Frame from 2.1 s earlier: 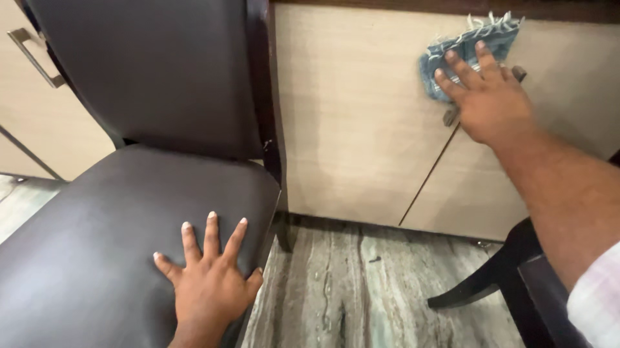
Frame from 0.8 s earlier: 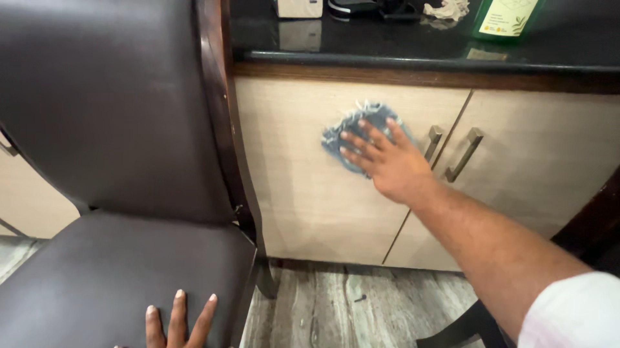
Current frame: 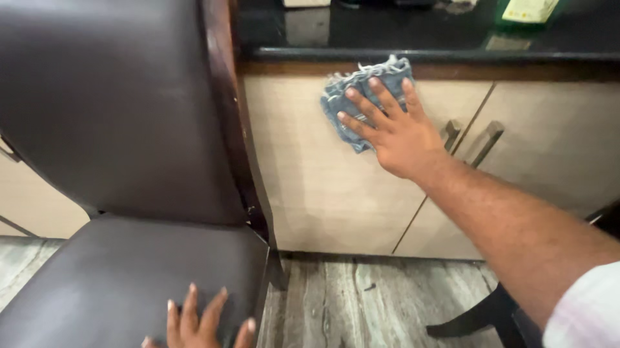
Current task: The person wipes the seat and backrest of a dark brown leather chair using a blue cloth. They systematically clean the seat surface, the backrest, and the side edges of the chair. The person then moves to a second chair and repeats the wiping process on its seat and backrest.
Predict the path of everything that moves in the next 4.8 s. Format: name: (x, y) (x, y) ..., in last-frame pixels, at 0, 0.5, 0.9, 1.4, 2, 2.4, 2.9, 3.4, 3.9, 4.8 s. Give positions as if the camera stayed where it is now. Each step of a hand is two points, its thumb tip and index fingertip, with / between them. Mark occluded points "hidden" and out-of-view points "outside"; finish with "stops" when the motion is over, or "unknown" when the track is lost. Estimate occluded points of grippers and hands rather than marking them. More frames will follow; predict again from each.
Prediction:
blue fringed cloth: (366, 102) (407, 102) (442, 79) (369, 85) (412, 81) (381, 131) (356, 111) (402, 97) (354, 124) (335, 73)
left hand: (254, 315)/(225, 281) (242, 100)/(235, 36) (196, 99)/(185, 47) (302, 105)/(324, 29) (301, 106)/(289, 14) (306, 104)/(294, 15) (296, 103)/(280, 29) (302, 104)/(284, 21) (310, 89)/(302, 11) (315, 75)/(321, 49)
right hand: (378, 134)/(343, 111) (416, 136)/(381, 110) (421, 134)/(405, 86) (383, 118)/(350, 94) (397, 117)/(383, 81) (387, 150)/(361, 125) (365, 138)/(337, 115) (372, 138)/(379, 93) (369, 145)/(349, 121) (371, 94)/(379, 23)

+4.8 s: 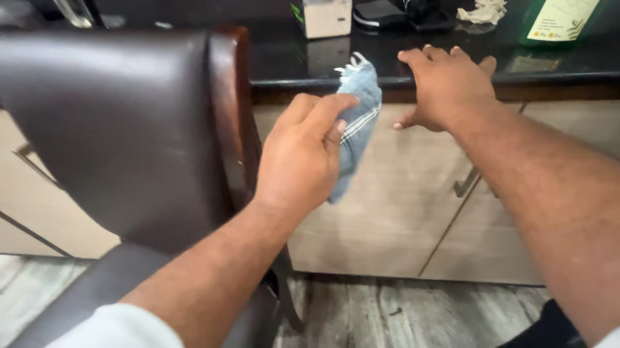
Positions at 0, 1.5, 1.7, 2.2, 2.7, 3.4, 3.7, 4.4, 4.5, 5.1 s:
blue fringed cloth: (355, 121) (253, 135) (259, 136) (347, 95) (104, 18) (154, 85) (165, 36) (188, 141) (186, 143) (197, 55)
left hand: (333, 122)/(340, 96) (297, 133)/(240, 130) (306, 134)/(252, 123) (345, 133)/(355, 89) (149, 79)/(151, 8) (216, 141)/(213, 88) (225, 89)/(220, 21) (228, 224)/(222, 162) (203, 229)/(183, 159) (172, 78)/(88, 40)
right hand: (397, 130)/(408, 55) (395, 129)/(416, 63) (398, 127)/(419, 62) (406, 120)/(416, 53) (397, 129)/(418, 53) (397, 130)/(421, 52) (400, 134)/(423, 55) (208, 139)/(216, 131) (214, 121)/(217, 110) (212, 131)/(181, 37)

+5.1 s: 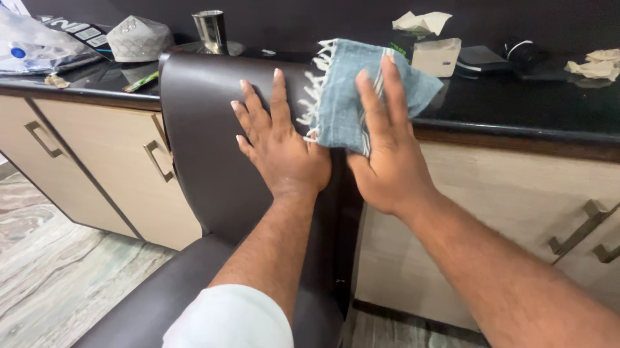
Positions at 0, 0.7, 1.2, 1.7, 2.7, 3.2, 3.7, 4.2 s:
blue fringed cloth: (366, 95) (364, 79) (366, 164) (362, 68) (346, 81) (350, 99) (354, 172) (336, 124)
left hand: (332, 108)/(277, 73) (328, 108)/(280, 74) (328, 106)/(281, 73) (324, 109)/(277, 75) (319, 314)/(294, 254) (315, 335)/(302, 286) (315, 334)/(300, 289) (313, 332)/(298, 290)
right hand: (356, 154)/(362, 81) (372, 85)/(405, 58) (361, 175)/(374, 152) (374, 72)/(397, 55) (363, 69)/(388, 63) (370, 88)/(395, 80) (353, 178)/(374, 162) (358, 109)/(382, 95)

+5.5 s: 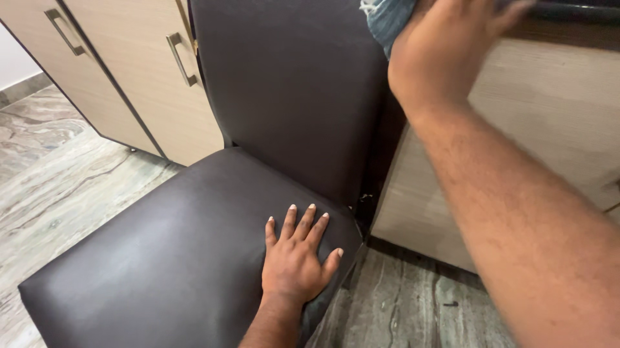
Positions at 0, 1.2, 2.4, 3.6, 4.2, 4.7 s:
blue fringed cloth: (389, 21) (396, 66) (394, 74) (368, 199) (359, 233) (359, 253)
right hand: outside (414, 52)/(459, 27) (433, 36)/(442, 30) (367, 208)/(374, 200) (370, 255)/(356, 224) (363, 270)/(357, 248)

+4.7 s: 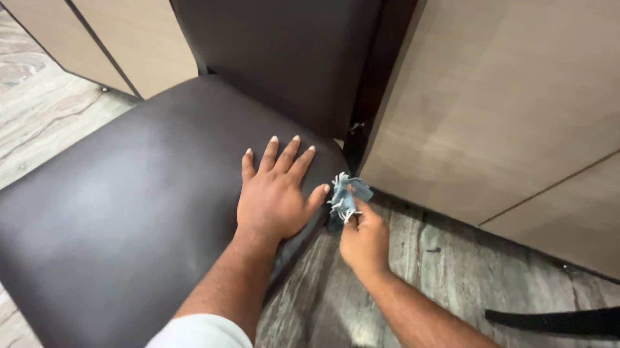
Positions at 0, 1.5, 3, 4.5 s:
blue fringed cloth: (347, 197) (246, 136) (312, 189) (343, 201)
left hand: (324, 190)/(308, 148) (230, 252)/(170, 214) (240, 246)/(181, 213) (240, 250)/(181, 217)
right hand: (350, 214)/(345, 192) (275, 146)/(265, 113) (310, 216)/(295, 188) (380, 194)/(353, 177)

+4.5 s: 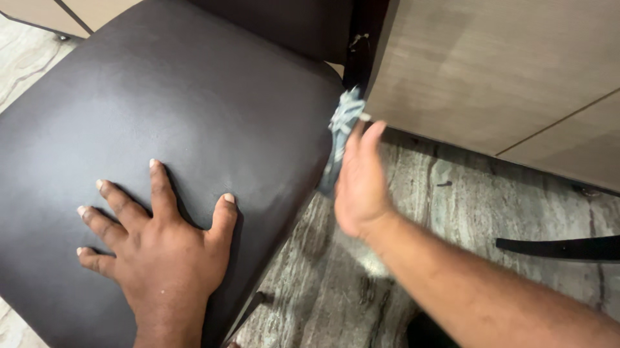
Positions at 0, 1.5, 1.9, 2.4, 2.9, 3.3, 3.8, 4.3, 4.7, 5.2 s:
blue fringed cloth: (342, 135) outside outside outside hidden hidden hidden hidden hidden outside
left hand: (226, 200)/(150, 167) outside outside outside unknown
right hand: (388, 120)/(352, 107) (450, 131)/(422, 139) (407, 142)/(387, 149) (373, 166)/(378, 155) outside unknown

